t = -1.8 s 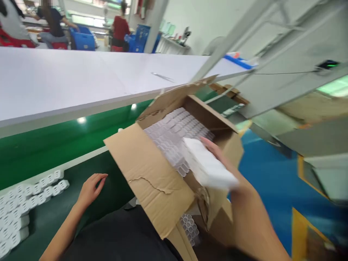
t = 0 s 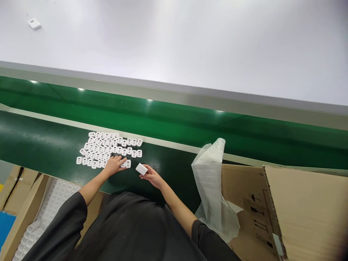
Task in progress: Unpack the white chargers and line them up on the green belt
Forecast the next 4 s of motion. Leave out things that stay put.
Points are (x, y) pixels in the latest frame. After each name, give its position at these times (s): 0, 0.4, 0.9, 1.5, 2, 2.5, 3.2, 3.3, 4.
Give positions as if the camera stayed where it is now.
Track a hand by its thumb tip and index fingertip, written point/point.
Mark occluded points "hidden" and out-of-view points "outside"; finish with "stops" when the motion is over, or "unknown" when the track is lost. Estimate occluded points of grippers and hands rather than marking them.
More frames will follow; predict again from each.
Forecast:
row of white chargers: (125, 165) (127, 163) (124, 162) (122, 158) stops
left hand: (126, 166)/(126, 160) (127, 167)/(127, 158) (121, 171)/(121, 170) (124, 165)/(123, 164) (131, 167)/(131, 163) (158, 182)/(156, 180) (164, 191)/(162, 188) (165, 189)/(162, 187) (167, 183)/(163, 183)
right hand: (143, 176)/(141, 166) (137, 174)/(139, 168) (141, 171)/(138, 165) (134, 166)/(135, 162) (135, 169)/(135, 167) unknown

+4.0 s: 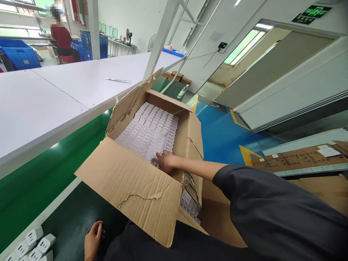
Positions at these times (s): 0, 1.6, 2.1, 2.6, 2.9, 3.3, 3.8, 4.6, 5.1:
row of white chargers: (158, 161) (93, 248) outside outside outside outside outside outside outside
left hand: (102, 223)/(103, 224) outside/(76, 251) outside outside outside outside outside outside outside
right hand: (159, 175)/(154, 163) (89, 255)/(83, 260) outside outside outside outside outside (76, 258)/(74, 255) (103, 248)/(99, 242)

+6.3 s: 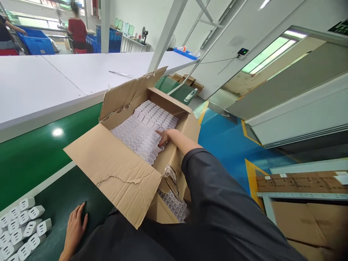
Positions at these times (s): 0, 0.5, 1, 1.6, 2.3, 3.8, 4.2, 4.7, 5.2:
row of white chargers: (162, 140) (189, 162) (125, 202) (64, 241) (56, 253) outside outside outside outside
left hand: (86, 214)/(84, 203) (84, 212)/(83, 202) (89, 210)/(87, 200) (62, 251)/(55, 237) outside/(46, 258) outside outside outside outside
right hand: (159, 146)/(156, 130) (184, 162)/(177, 143) unknown

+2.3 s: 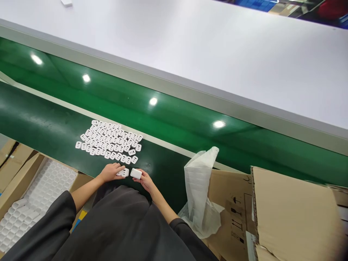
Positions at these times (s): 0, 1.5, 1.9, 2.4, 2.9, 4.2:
row of white chargers: (128, 173) (117, 169) (119, 169) (119, 168) (117, 169) (111, 162)
left hand: (124, 176)/(124, 168) (110, 170)/(105, 160) (110, 168)/(108, 161) (110, 169)/(107, 162) (109, 169)/(106, 162) (109, 171)/(107, 171)
right hand: (136, 175)/(134, 170) (137, 171)/(138, 174) (132, 176)/(131, 169) (135, 173)/(132, 166) (131, 175)/(131, 167) (130, 167)/(129, 170)

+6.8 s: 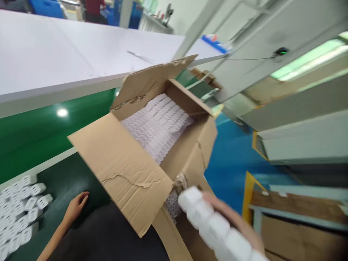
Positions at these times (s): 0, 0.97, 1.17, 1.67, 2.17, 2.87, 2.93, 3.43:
row of white chargers: (217, 228) (71, 215) (73, 214) (72, 213) (64, 214) (67, 210) stops
left hand: (90, 196)/(91, 195) (69, 223)/(65, 207) (70, 221)/(68, 208) (75, 213)/(72, 202) (60, 227)/(53, 215) (51, 246)/(54, 229) (52, 244)/(53, 228) (43, 236)/(41, 222)
right hand: (207, 206)/(200, 185) (61, 216)/(60, 222) (65, 213)/(61, 223) (78, 206)/(76, 203) (84, 202)/(78, 192) (77, 200)/(77, 195) (77, 202)/(78, 195) (81, 201)/(77, 193)

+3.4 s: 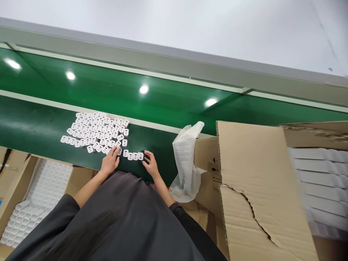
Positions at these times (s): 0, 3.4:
left hand: (118, 157)/(120, 149) (118, 231)/(122, 227)
right hand: (144, 161)/(144, 153) (167, 248)/(161, 229)

